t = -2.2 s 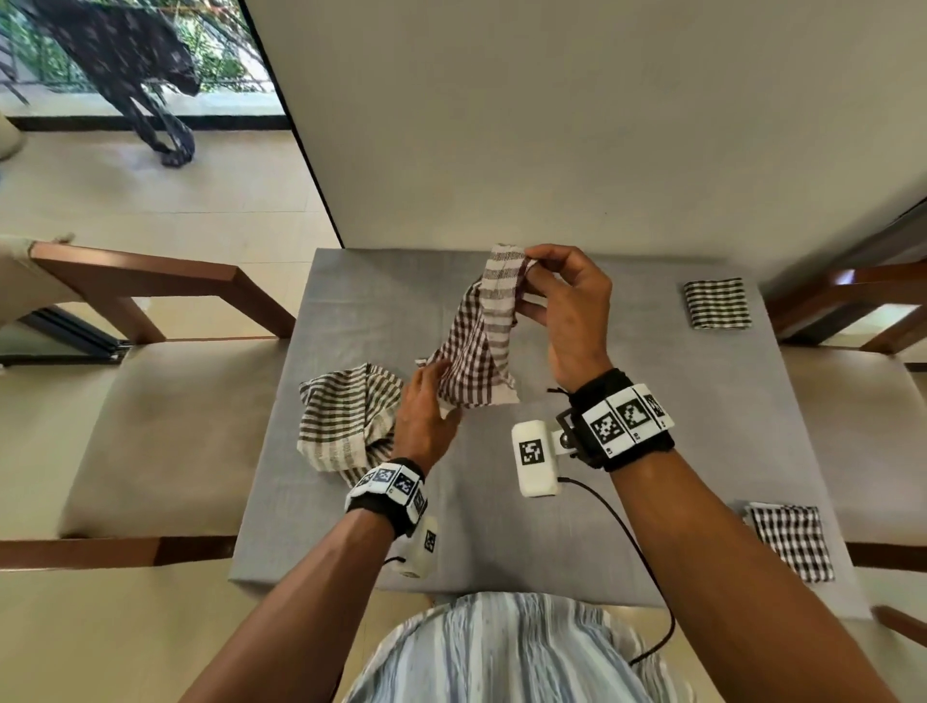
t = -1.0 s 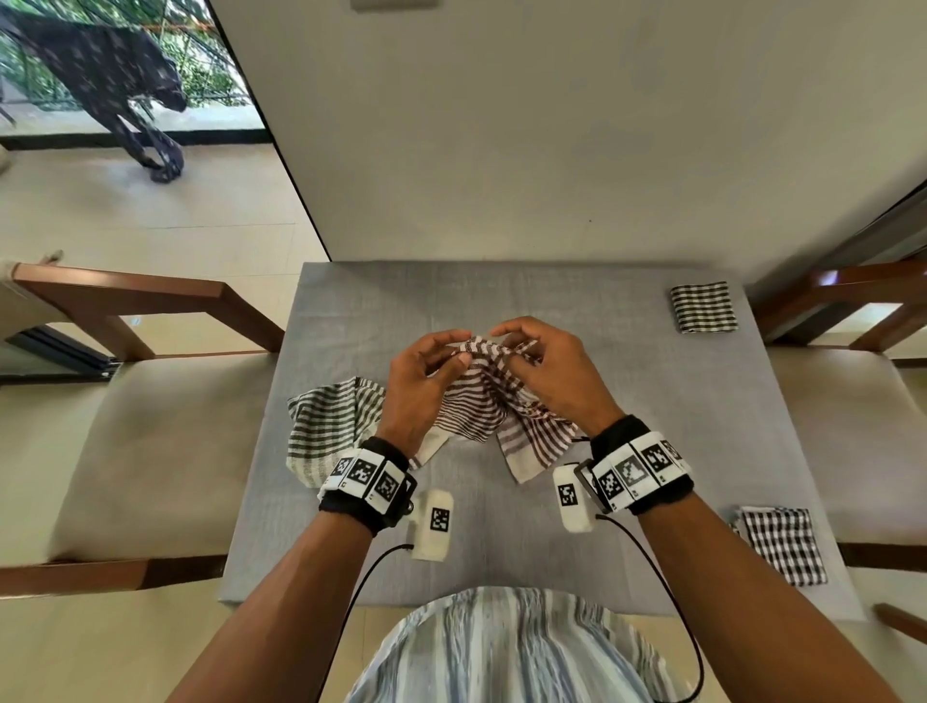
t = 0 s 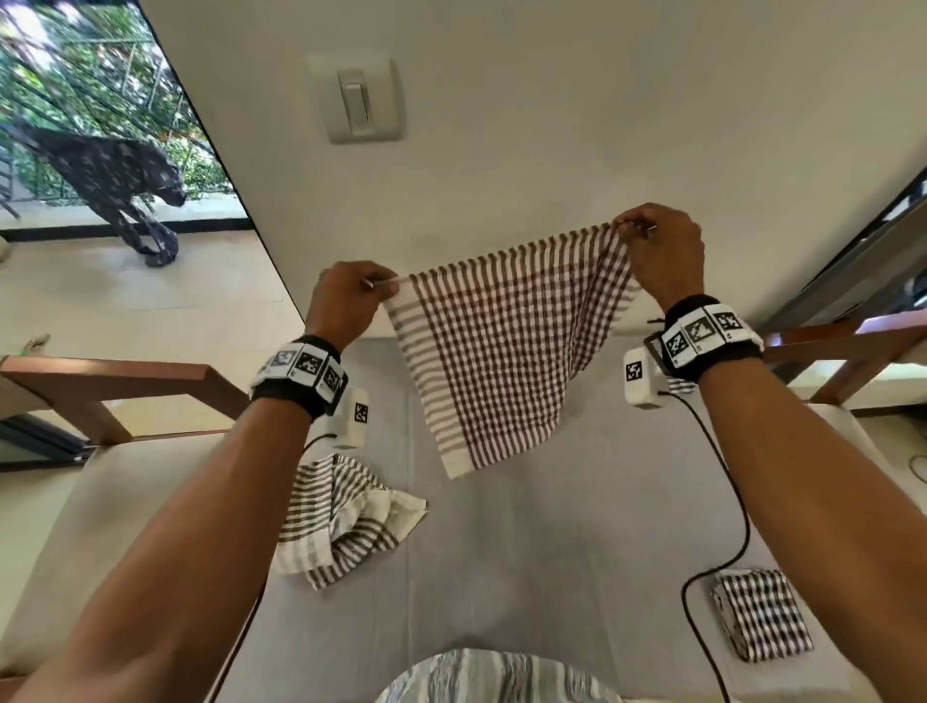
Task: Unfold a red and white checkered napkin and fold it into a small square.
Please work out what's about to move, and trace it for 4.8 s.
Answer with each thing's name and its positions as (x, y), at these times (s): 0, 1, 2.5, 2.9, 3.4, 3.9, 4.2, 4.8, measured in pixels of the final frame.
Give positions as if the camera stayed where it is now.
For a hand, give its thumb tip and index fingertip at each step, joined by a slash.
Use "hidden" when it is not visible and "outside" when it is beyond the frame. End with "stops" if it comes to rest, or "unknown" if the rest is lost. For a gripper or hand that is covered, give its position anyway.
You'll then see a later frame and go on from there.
red and white checkered napkin: (504, 341) (489, 438) (511, 487) (516, 486) (516, 486) (527, 466) (546, 445) (557, 468)
left hand: (393, 285)/(393, 281) (379, 513)/(386, 505) (407, 442)/(409, 440) (416, 434)/(416, 431) (414, 434)/(419, 432) (459, 424)/(463, 410) (573, 385)/(575, 367) (589, 379)/(590, 366)
right hand: (628, 228)/(616, 226) (600, 519)/(592, 510) (600, 441)/(599, 442) (599, 438)/(603, 437) (601, 437)/(601, 432) (595, 405)/(594, 398) (579, 394)/(579, 376) (595, 373)/(610, 351)

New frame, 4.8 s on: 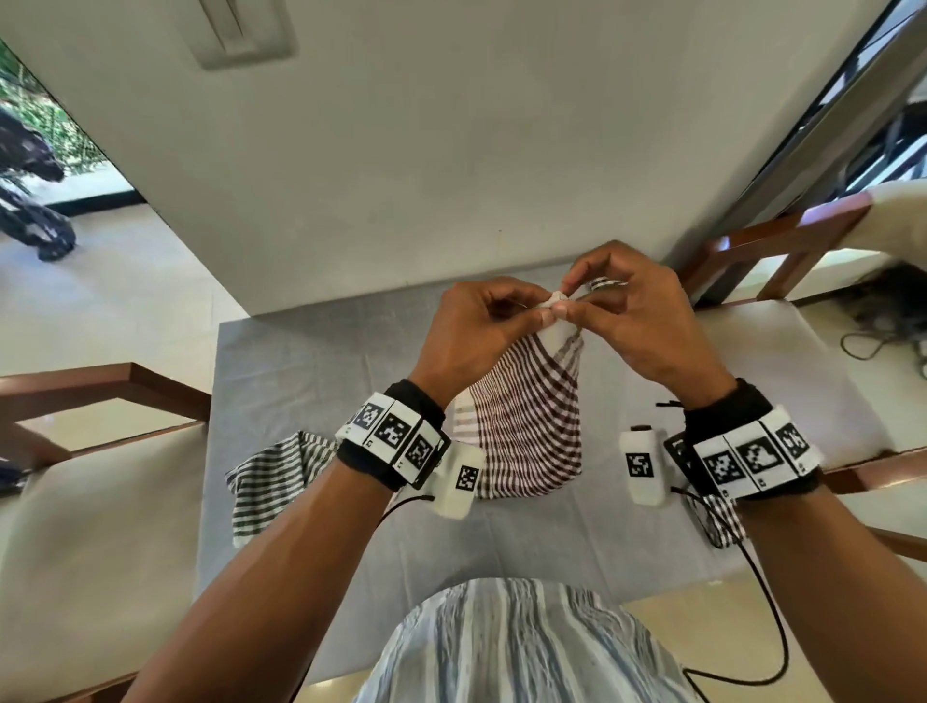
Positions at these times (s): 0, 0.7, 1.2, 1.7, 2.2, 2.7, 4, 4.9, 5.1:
red and white checkered napkin: (527, 413) (538, 300) (544, 292) (488, 442) (477, 482) (486, 466) (495, 436) stops
left hand: (548, 314)/(548, 299) (486, 181)/(482, 182) (448, 267)/(443, 261) (390, 503)/(393, 492) (390, 565)/(396, 557) (434, 435)/(433, 430) (458, 381)/(457, 376) (463, 379)/(463, 372) (466, 378)/(462, 373)
right hand: (555, 306)/(568, 279) (621, 220)/(612, 230) (588, 266)/(585, 267) (496, 523)/(499, 523) (499, 587)/(492, 585) (537, 451)/(532, 448) (549, 397)/(551, 400) (541, 395)/(543, 383) (545, 396)/(546, 393)

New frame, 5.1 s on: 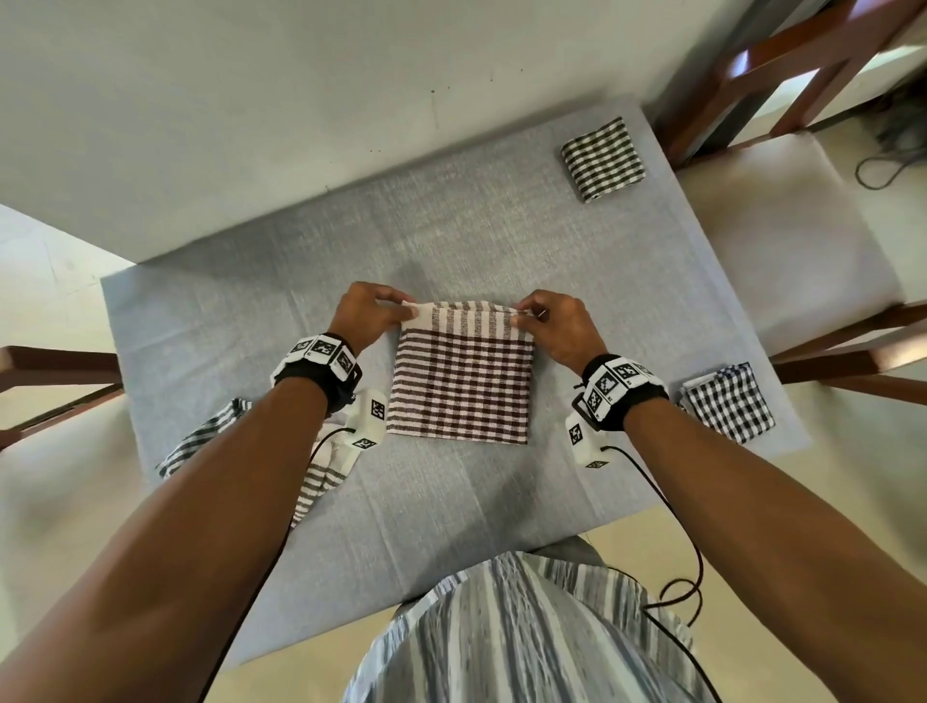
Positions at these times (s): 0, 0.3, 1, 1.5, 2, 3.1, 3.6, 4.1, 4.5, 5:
red and white checkered napkin: (462, 373) (469, 351) (454, 348) (459, 367) (461, 364) (460, 353) (455, 349) (458, 380) stops
left hand: (415, 311)/(411, 304) (408, 304)/(407, 293) (404, 413)/(408, 404) (386, 350)/(384, 334) (401, 317)/(403, 302) (404, 306)/(403, 297) (398, 313)/(397, 301) (414, 407)/(422, 398) (413, 420)/(418, 407) (449, 386)/(439, 346)
right hand: (513, 319)/(515, 315) (522, 296)/(532, 294) (526, 391)/(519, 389) (539, 332)/(545, 332) (509, 294)/(523, 304) (505, 300)/(511, 288) (493, 307)/(495, 294) (518, 389)/(509, 374) (510, 408)/(508, 391) (463, 385)/(459, 348)

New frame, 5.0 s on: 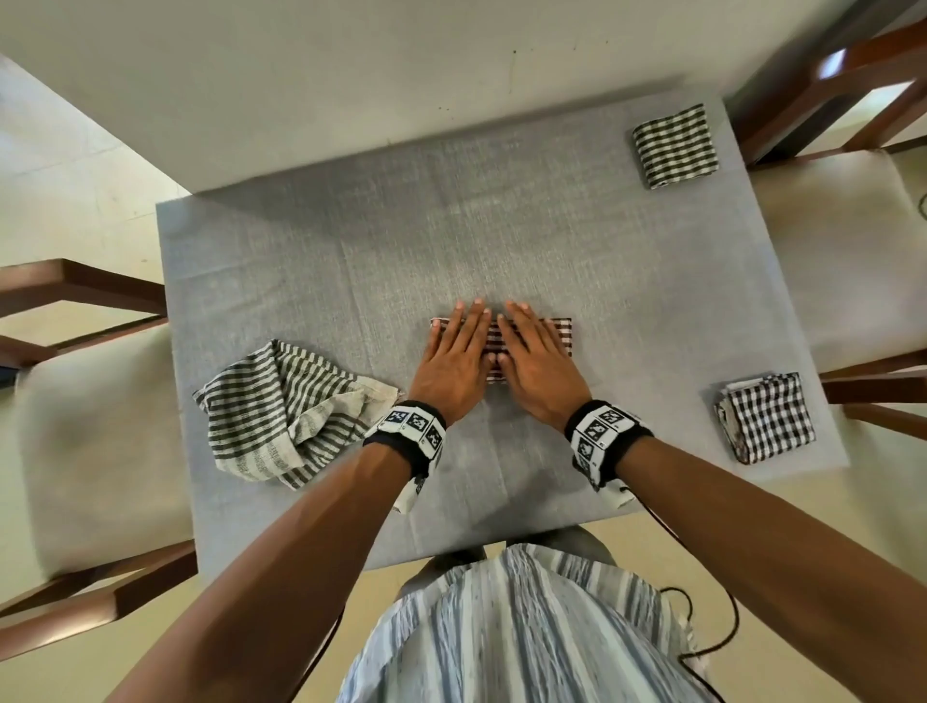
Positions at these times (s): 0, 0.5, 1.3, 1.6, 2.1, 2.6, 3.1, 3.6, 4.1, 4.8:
red and white checkered napkin: (500, 348) (493, 347) (493, 347) (493, 347) (493, 347) (495, 351) (498, 343) (515, 366) (512, 415) (511, 425)
left hand: (489, 353)/(483, 312) (497, 368)/(475, 318) (478, 357)/(451, 313) (478, 355)/(448, 312) (469, 351)/(444, 312) (448, 347)/(407, 308) (445, 376)/(402, 306) (513, 374)/(510, 311) (494, 471)/(509, 430) (489, 424)/(494, 430)
right hand: (503, 354)/(503, 317) (515, 358)/(536, 317) (505, 356)/(520, 310) (521, 351)/(541, 305) (507, 363)/(517, 319) (530, 342)/(541, 302) (539, 325)/(544, 313) (528, 362)/(511, 349) (522, 471)/(497, 460) (489, 398)/(486, 378)

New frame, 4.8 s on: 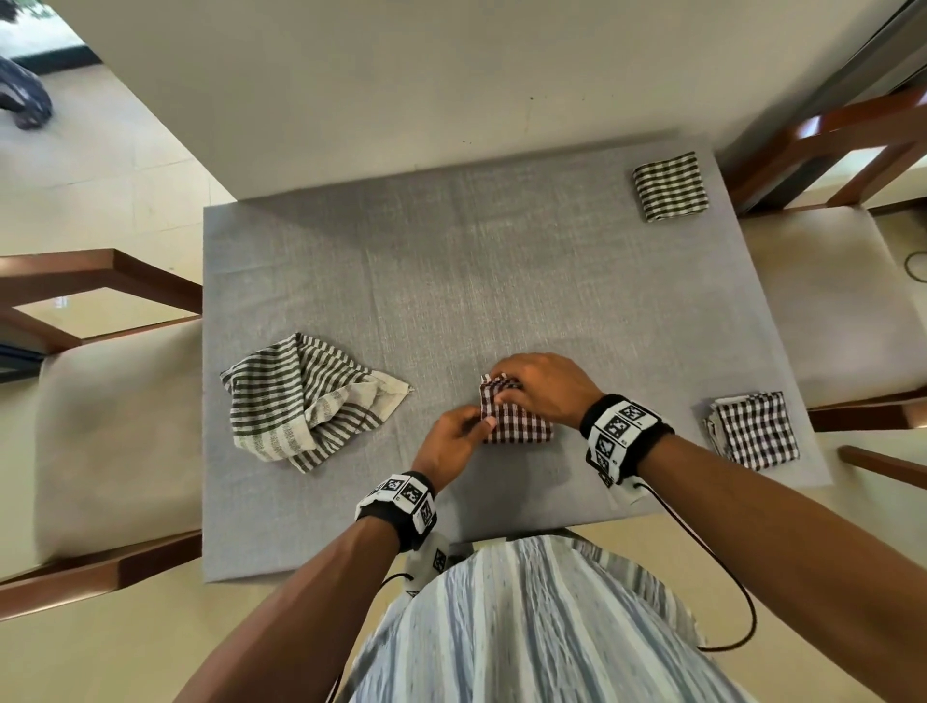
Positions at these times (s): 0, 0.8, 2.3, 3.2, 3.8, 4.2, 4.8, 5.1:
red and white checkered napkin: (514, 413) (515, 411) (525, 405) (515, 403) (511, 405) (504, 394) (424, 312) (335, 274)
left hand: (493, 419)/(496, 425) (489, 411)/(488, 413) (514, 423)/(504, 378) (517, 425)/(501, 378) (479, 430)/(476, 418) (481, 413)/(474, 394) (389, 331)/(392, 317) (305, 293)/(306, 280)
right hand: (495, 392)/(492, 376) (500, 371)/(505, 373) (539, 402)/(543, 378) (520, 426)/(527, 381) (528, 434)/(545, 385) (517, 417)/(536, 370) (435, 332)/(449, 286) (345, 287)/(355, 244)

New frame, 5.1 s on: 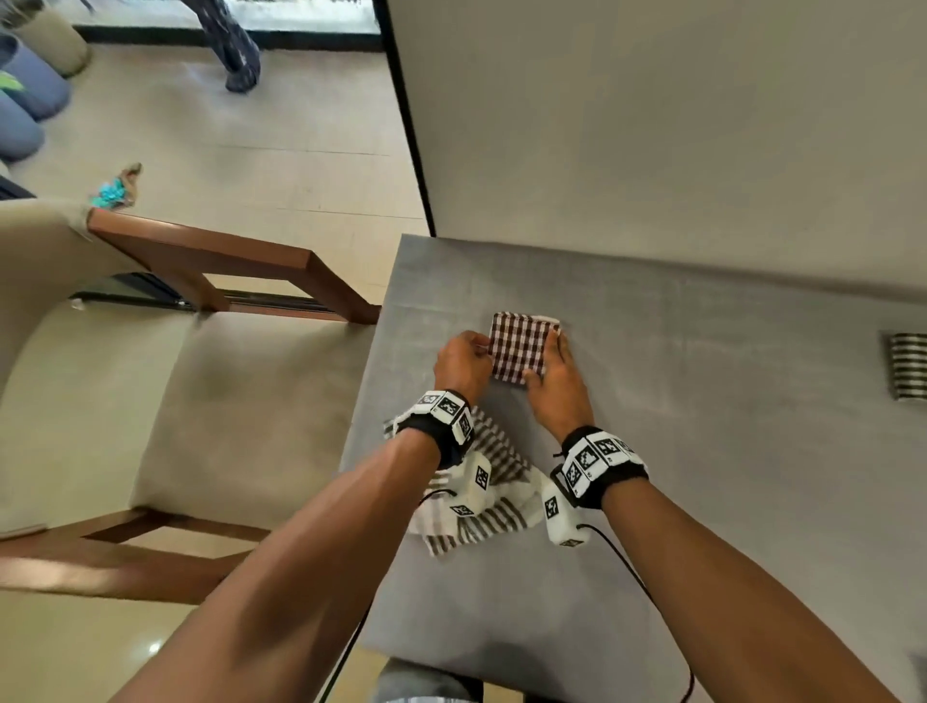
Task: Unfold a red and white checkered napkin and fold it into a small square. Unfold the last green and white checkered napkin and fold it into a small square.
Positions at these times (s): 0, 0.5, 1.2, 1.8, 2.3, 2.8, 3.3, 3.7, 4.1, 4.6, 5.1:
red and white checkered napkin: (521, 348) (452, 293) stops
green and white checkered napkin: (485, 486) (485, 486) (485, 486) (462, 487) (574, 576) (707, 674) (707, 702) (705, 524) (667, 478) (658, 478) (644, 558)
left hand: (486, 359)/(489, 344) (419, 303)/(418, 290) (409, 334)/(399, 315) (459, 433)/(449, 410) (528, 497)/(535, 461) (519, 502)/(521, 486) (505, 476)/(511, 462) (597, 380)/(581, 336) (543, 469)/(522, 433) (505, 526)/(502, 499) (462, 611)/(476, 582)
right hand: (533, 369)/(557, 326) (462, 309)/(482, 269) (496, 359)/(506, 325) (481, 450)/(486, 422) (610, 505)/(606, 506) (831, 606)/(836, 603) (841, 637)/(844, 626) (839, 432)/(841, 415) (740, 468)/(733, 459) (630, 661)/(623, 619) outside

